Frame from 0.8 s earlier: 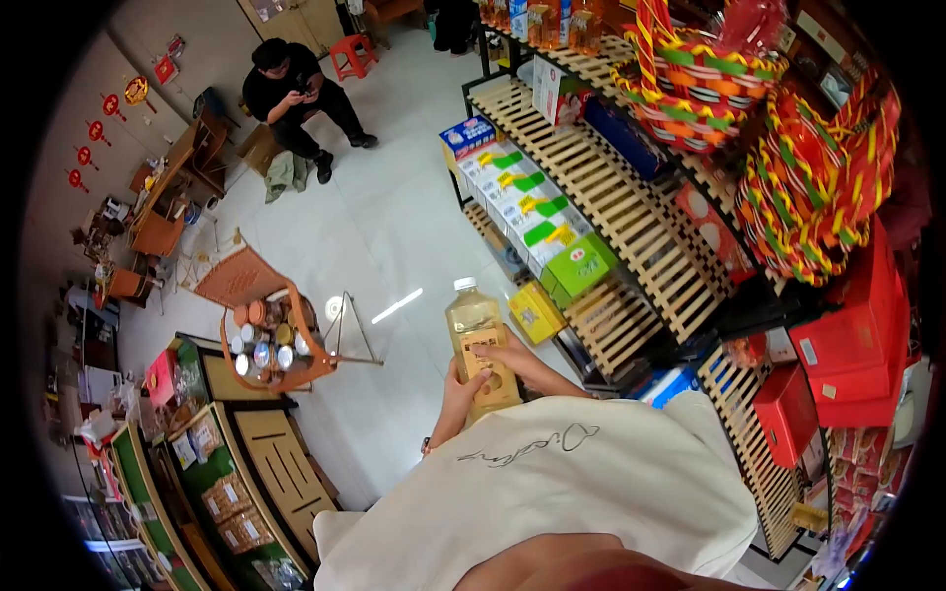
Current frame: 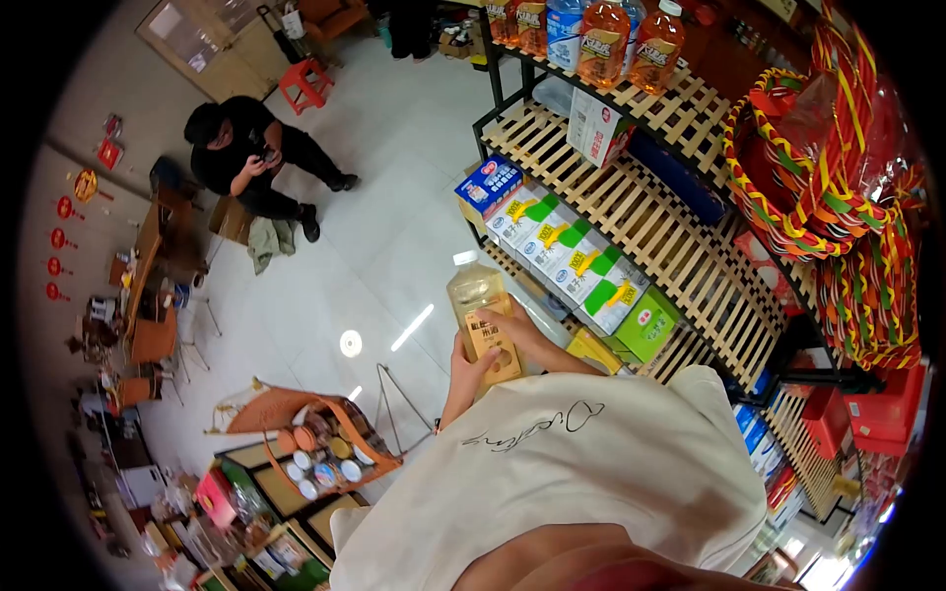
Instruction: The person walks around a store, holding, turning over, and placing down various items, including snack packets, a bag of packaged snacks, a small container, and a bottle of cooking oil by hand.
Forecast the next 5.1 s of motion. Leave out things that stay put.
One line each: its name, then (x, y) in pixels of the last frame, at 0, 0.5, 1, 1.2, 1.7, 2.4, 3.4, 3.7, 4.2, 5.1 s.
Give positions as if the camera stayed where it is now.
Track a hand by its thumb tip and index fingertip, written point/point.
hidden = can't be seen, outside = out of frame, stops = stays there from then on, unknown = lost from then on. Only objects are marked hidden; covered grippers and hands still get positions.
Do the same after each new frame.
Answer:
yellow bottle with white cap: (485, 319) (433, 212) (488, 135) (499, 111) (514, 86) (525, 89) (524, 85) (524, 85) (524, 85) hidden
left hand: (496, 349)/(480, 328) (432, 237)/(432, 210) (482, 138)/(486, 113) (495, 114)/(499, 94) (505, 90)/(510, 83) (466, 158)/(470, 164) (507, 277)/(507, 281) (510, 318)/(510, 319) (537, 328)/(537, 325) (666, 453)/(661, 450)
right hand: (482, 313)/(483, 299) (420, 204)/(442, 185) (475, 140)/(503, 119) (490, 113)/(514, 94) (506, 89)/(529, 80) (515, 89)/(541, 91) (389, 361)/(388, 360) (411, 405)/(411, 407) (472, 444)/(473, 444) (566, 524)/(561, 523)

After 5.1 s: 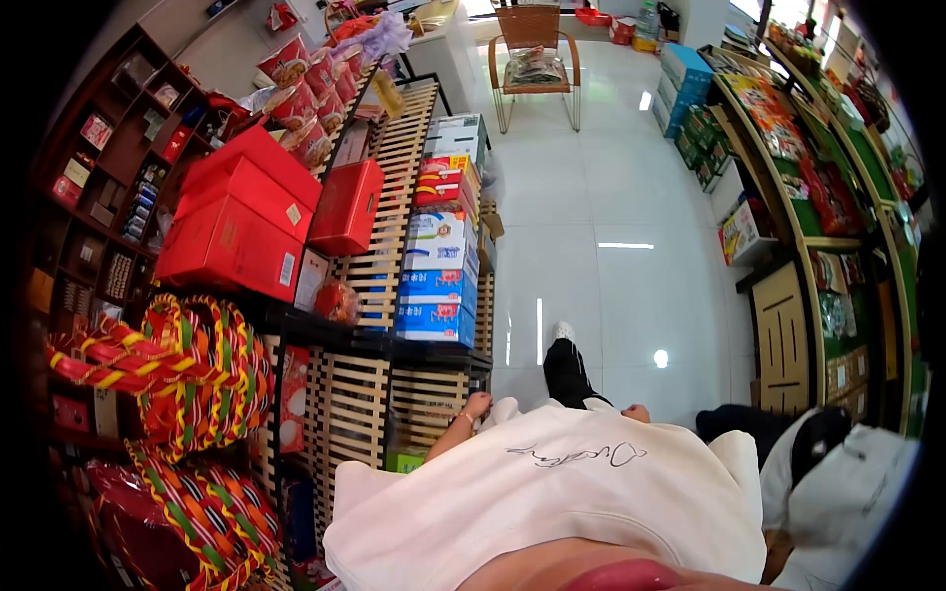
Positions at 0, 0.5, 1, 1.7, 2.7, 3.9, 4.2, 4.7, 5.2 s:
yellow bottle with white cap: (387, 93) (387, 93) (387, 93) (386, 94) (448, 87) (593, 172) (606, 237) (621, 390) (603, 538)
left hand: (493, 397)/(494, 400) (501, 306)/(501, 310) (496, 226)/(495, 233) (411, 67)/(394, 71) (446, 50)/(428, 58) (591, 109)/(603, 141) (607, 166)/(617, 216) (646, 355)/(643, 411) (627, 557)/(606, 586)
right hand: (623, 410)/(625, 411) (616, 259)/(618, 264) (602, 231)/(603, 234) (518, 112)/(520, 117) (452, 60)/(428, 67) (598, 119)/(590, 150) (611, 177)/(598, 215) (649, 346)/(622, 395) (635, 537)/(594, 564)

